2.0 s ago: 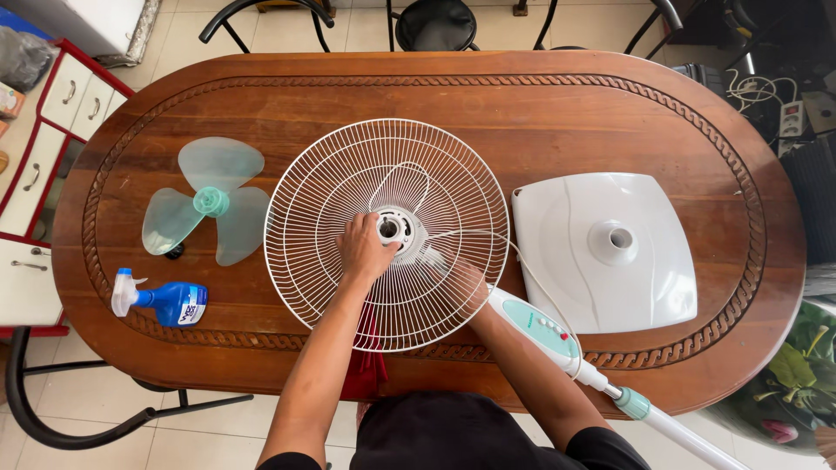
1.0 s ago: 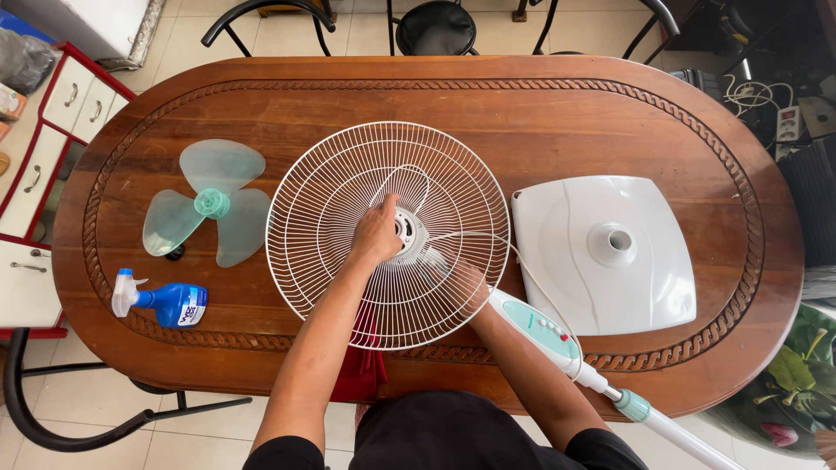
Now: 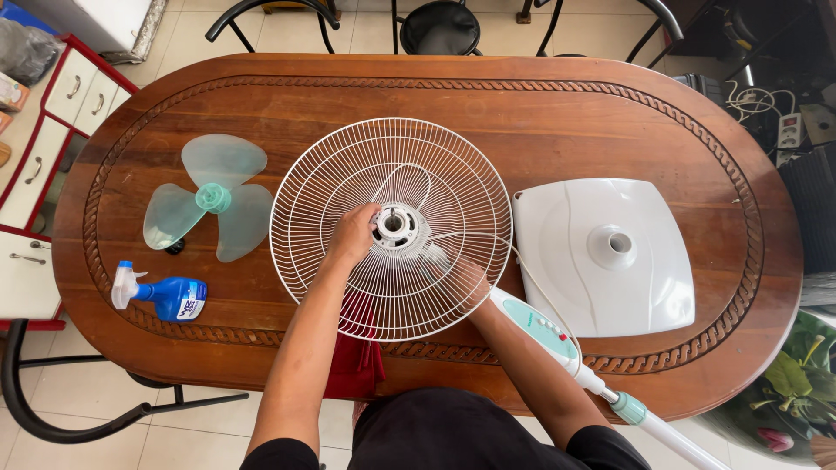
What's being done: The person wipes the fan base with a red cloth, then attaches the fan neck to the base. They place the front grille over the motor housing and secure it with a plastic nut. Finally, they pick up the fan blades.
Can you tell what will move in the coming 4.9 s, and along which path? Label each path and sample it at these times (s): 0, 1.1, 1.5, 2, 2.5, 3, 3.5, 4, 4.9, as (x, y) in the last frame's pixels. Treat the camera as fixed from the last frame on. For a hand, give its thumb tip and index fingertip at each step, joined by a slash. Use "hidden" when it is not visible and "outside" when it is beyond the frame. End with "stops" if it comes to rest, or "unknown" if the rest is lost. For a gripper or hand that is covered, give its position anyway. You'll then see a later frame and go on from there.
left hand: (373, 226)/(381, 209) (413, 233)/(392, 203) (413, 224)/(412, 210) (433, 246)/(437, 217) (425, 245)/(418, 227) (406, 247)/(376, 217) (400, 248)/(388, 215) (415, 239)/(393, 212) (419, 243)/(396, 201)

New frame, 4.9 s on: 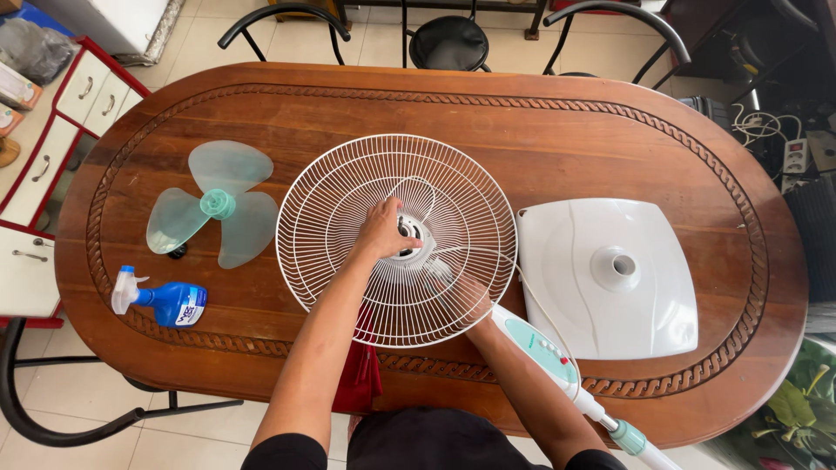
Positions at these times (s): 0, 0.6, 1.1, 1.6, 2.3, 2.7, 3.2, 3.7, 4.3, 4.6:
left hand: (421, 249)/(400, 207) (412, 254)/(408, 212) (413, 243)/(401, 212) (409, 251)/(412, 219) (413, 247)/(404, 211) (409, 249)/(408, 209) (415, 252)/(404, 212) (416, 247)/(400, 200) (411, 249)/(403, 201) (409, 251)/(406, 203)

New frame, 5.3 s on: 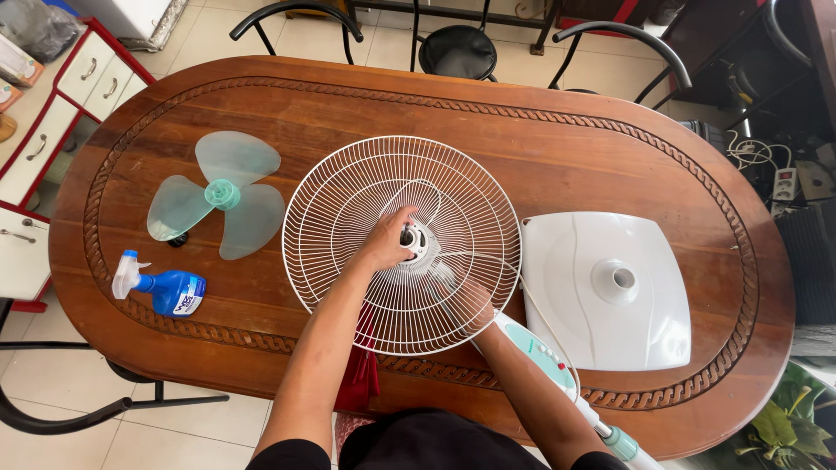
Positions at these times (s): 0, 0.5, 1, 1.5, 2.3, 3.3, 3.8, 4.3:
white plastic lock nut: (408, 238) (405, 237) (406, 238) (407, 236) (409, 228) (378, 226) stops
white wire fan grille: hidden hidden hidden hidden (403, 228) (411, 243) (401, 238) (395, 230)
white and teal fan neck with motor and pole: hidden hidden hidden hidden (508, 335) (476, 320) (482, 328) (483, 333)
translucent teal fan blades: (222, 195) (222, 195) (222, 195) (222, 195) (222, 195) (223, 185) (230, 185) (211, 95)
left hand: (411, 260)/(414, 213) (412, 259)/(405, 215) (415, 257)/(406, 214) (407, 256)/(416, 219) (403, 238)/(412, 199) (240, 206)/(234, 174) (237, 192)/(215, 167) (204, 85)/(213, 85)

